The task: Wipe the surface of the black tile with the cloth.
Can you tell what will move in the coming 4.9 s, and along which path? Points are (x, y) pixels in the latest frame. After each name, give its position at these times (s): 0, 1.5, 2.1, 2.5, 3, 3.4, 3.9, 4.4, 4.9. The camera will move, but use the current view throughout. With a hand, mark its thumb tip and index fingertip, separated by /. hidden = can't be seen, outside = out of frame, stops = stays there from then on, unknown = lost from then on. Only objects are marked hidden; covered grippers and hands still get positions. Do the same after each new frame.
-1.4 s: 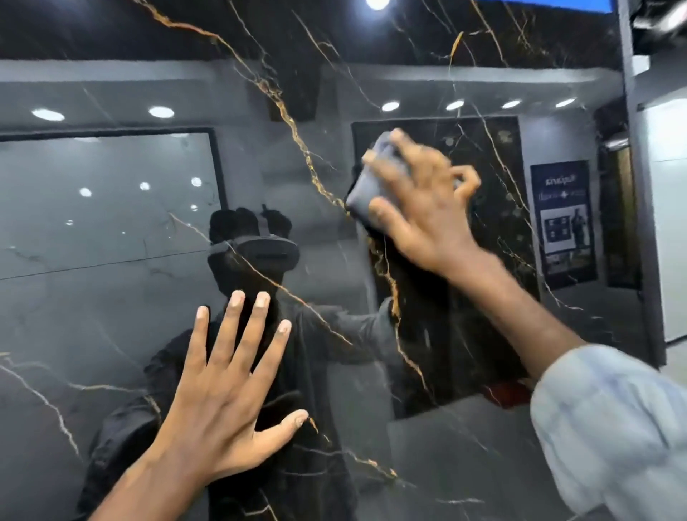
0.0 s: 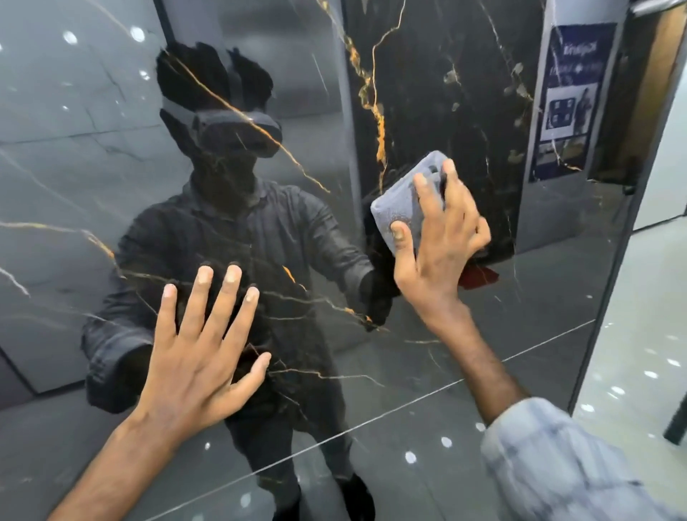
folded blue-gray cloth: (410, 201) (333, 407) (285, 402) (363, 291) (301, 264) (226, 330) (267, 154) outside outside
left hand: (262, 341)/(243, 279) (198, 416)/(208, 364) (201, 410)/(197, 355) (164, 367)/(135, 300) (159, 347)/(119, 276) (111, 279)/(49, 193) (54, 204)/outside (39, 149)/outside (38, 105)/outside
right hand: (404, 212)/(427, 174) (316, 417)/(354, 395) (260, 423)/(288, 389) (345, 301)/(377, 269) (285, 283)/(300, 235) (206, 354)/(206, 308) (231, 207)/(247, 146) outside outside

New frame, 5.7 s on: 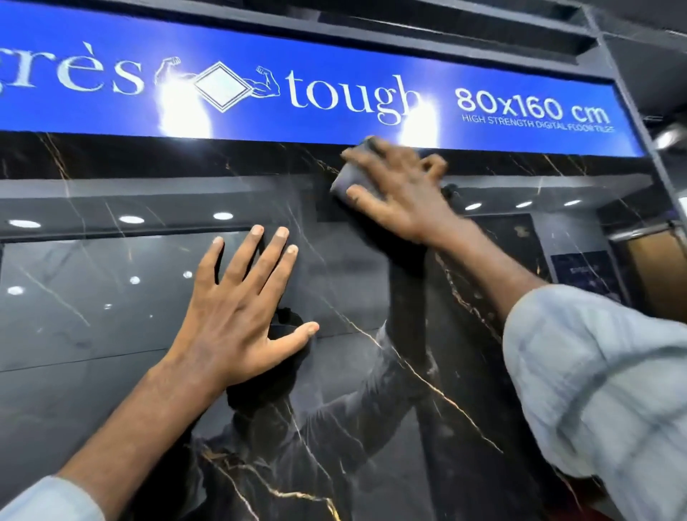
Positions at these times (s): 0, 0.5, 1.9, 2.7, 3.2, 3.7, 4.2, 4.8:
folded blue-gray cloth: (367, 178) (332, 152) (255, 266) (284, 223) (282, 315) (319, 385) outside outside
left hand: (306, 319)/(279, 246) (272, 336)/(262, 266) (205, 403)/(194, 319) (140, 491)/(139, 397) (132, 515)/(125, 427) outside outside outside
right hand: (358, 183)/(360, 150) (310, 160)/(315, 128) (226, 300)/(232, 244) (249, 238)/(271, 186) (258, 349)/(269, 289) (291, 418)/(299, 350) outside/(298, 481) outside

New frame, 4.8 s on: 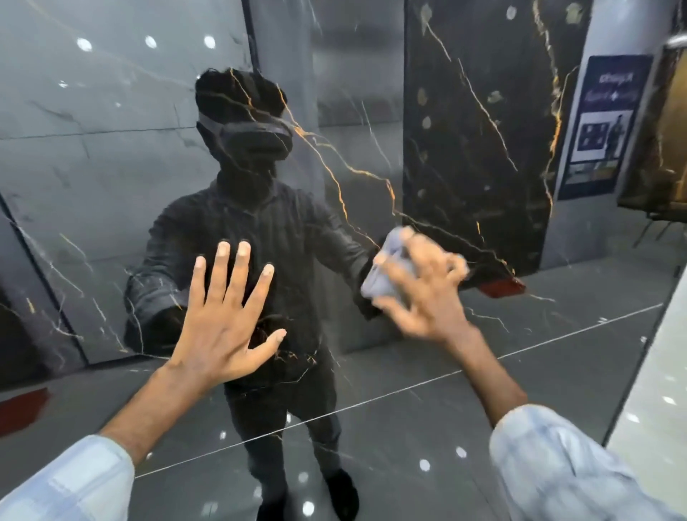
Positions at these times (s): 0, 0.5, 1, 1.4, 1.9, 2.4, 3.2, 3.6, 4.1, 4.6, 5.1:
folded blue-gray cloth: (395, 269) (336, 336) (457, 334) (324, 366) (284, 397) (338, 302) (323, 211) (293, 218) (279, 95) outside outside
left hand: (278, 320)/(261, 260) (274, 322)/(262, 268) (277, 321)/(265, 268) (275, 324)/(264, 269) (230, 321)/(228, 270) (238, 318)/(232, 270) (224, 228)/(198, 165) (204, 145)/(177, 69) (175, 71)/outside (152, 1)/outside (156, 6)/outside
right hand: (384, 285)/(393, 244) (309, 353)/(333, 315) (437, 329)/(473, 324) (304, 368)/(336, 338) (276, 417)/(249, 393) (312, 341)/(314, 305) (318, 220)/(313, 170) (285, 226)/(260, 176) (267, 142)/(229, 84) outside outside

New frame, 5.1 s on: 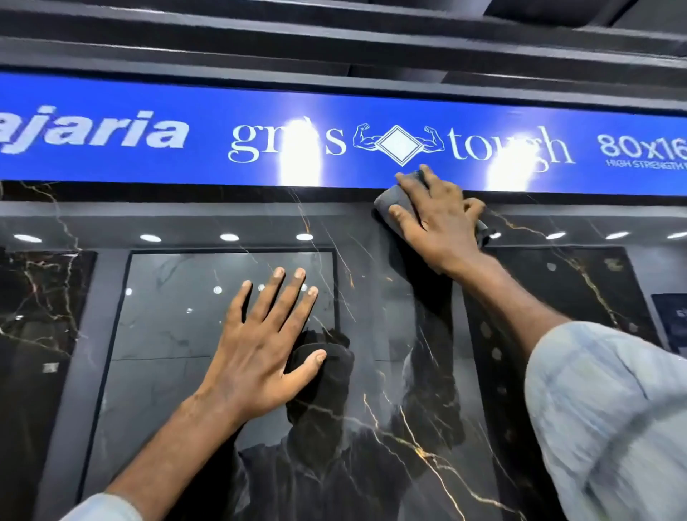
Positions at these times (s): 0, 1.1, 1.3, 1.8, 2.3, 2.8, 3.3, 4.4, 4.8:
folded blue-gray cloth: (412, 204) (308, 216) (294, 214) (262, 211) (254, 192) (261, 238) (284, 243) (353, 385) outside
left hand: (315, 348)/(304, 287) (246, 398)/(251, 327) (223, 412)/(229, 340) (222, 430)/(230, 351) (220, 424)/(228, 346) (221, 420)/(227, 346) (220, 416)/(225, 345) outside/(208, 459) outside/(200, 484)
right hand: (395, 206)/(402, 176) (291, 223)/(293, 188) (257, 239)/(264, 200) (240, 222)/(245, 186) (213, 205)/(228, 168) (240, 262)/(241, 219) (245, 283)/(258, 236) (332, 412)/(342, 354) outside

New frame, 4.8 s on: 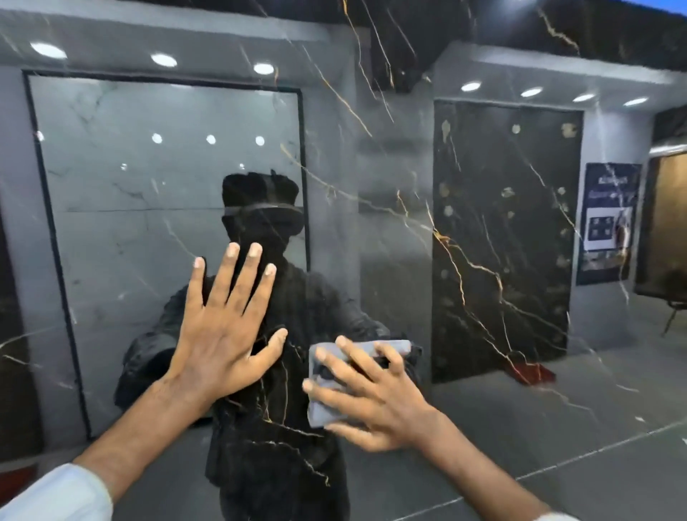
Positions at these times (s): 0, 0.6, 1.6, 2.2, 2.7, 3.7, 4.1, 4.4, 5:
folded blue-gray cloth: (346, 380) (339, 444) (438, 414) (278, 498) (341, 487) (346, 360) (329, 283) (249, 362) (262, 188)
left hand: (278, 322)/(261, 260) (286, 383)/(272, 319) (282, 404)/(265, 354) (199, 448)/(203, 390) (199, 454)/(207, 404) (174, 372)/(161, 315) (141, 310)/(127, 246) (144, 287)/(121, 219) (146, 242)/(123, 173)
right hand: (327, 413)/(309, 371) (324, 470)/(305, 434) (415, 427)/(433, 393) (243, 513)/(277, 469) (300, 490)/(345, 463) (302, 372)/(341, 337) (308, 299)/(337, 256) (230, 399)/(212, 356) (243, 222)/(234, 165)

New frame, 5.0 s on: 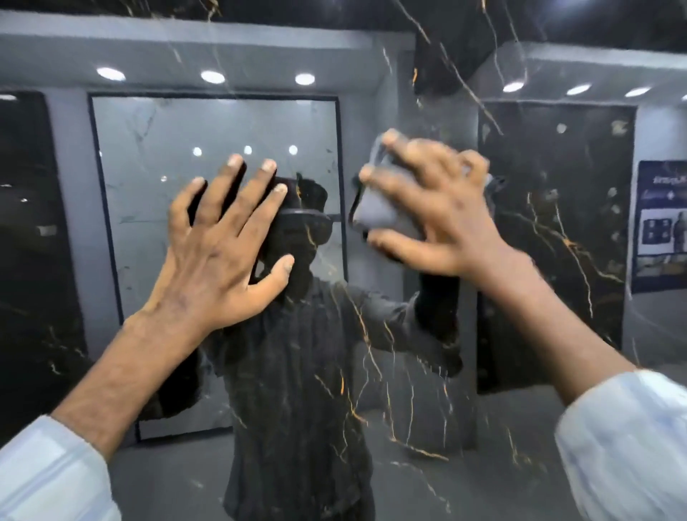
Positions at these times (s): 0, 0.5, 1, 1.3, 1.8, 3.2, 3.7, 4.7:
folded blue-gray cloth: (397, 193) (417, 76) outside outside outside (319, 73) (364, 185) (319, 327)
left hand: (284, 250)/(267, 180) (271, 148)/(252, 71) (249, 125)/(230, 42) (244, 146)/(230, 63) (226, 187)/(219, 103) (202, 233)/(193, 157) (213, 341)/(200, 265) (212, 399)/(201, 329)
right hand: (374, 229)/(369, 170) (388, 103)/(402, 39) outside outside outside (290, 100)/(305, 26) (332, 220)/(351, 156) (321, 334)/(313, 294)

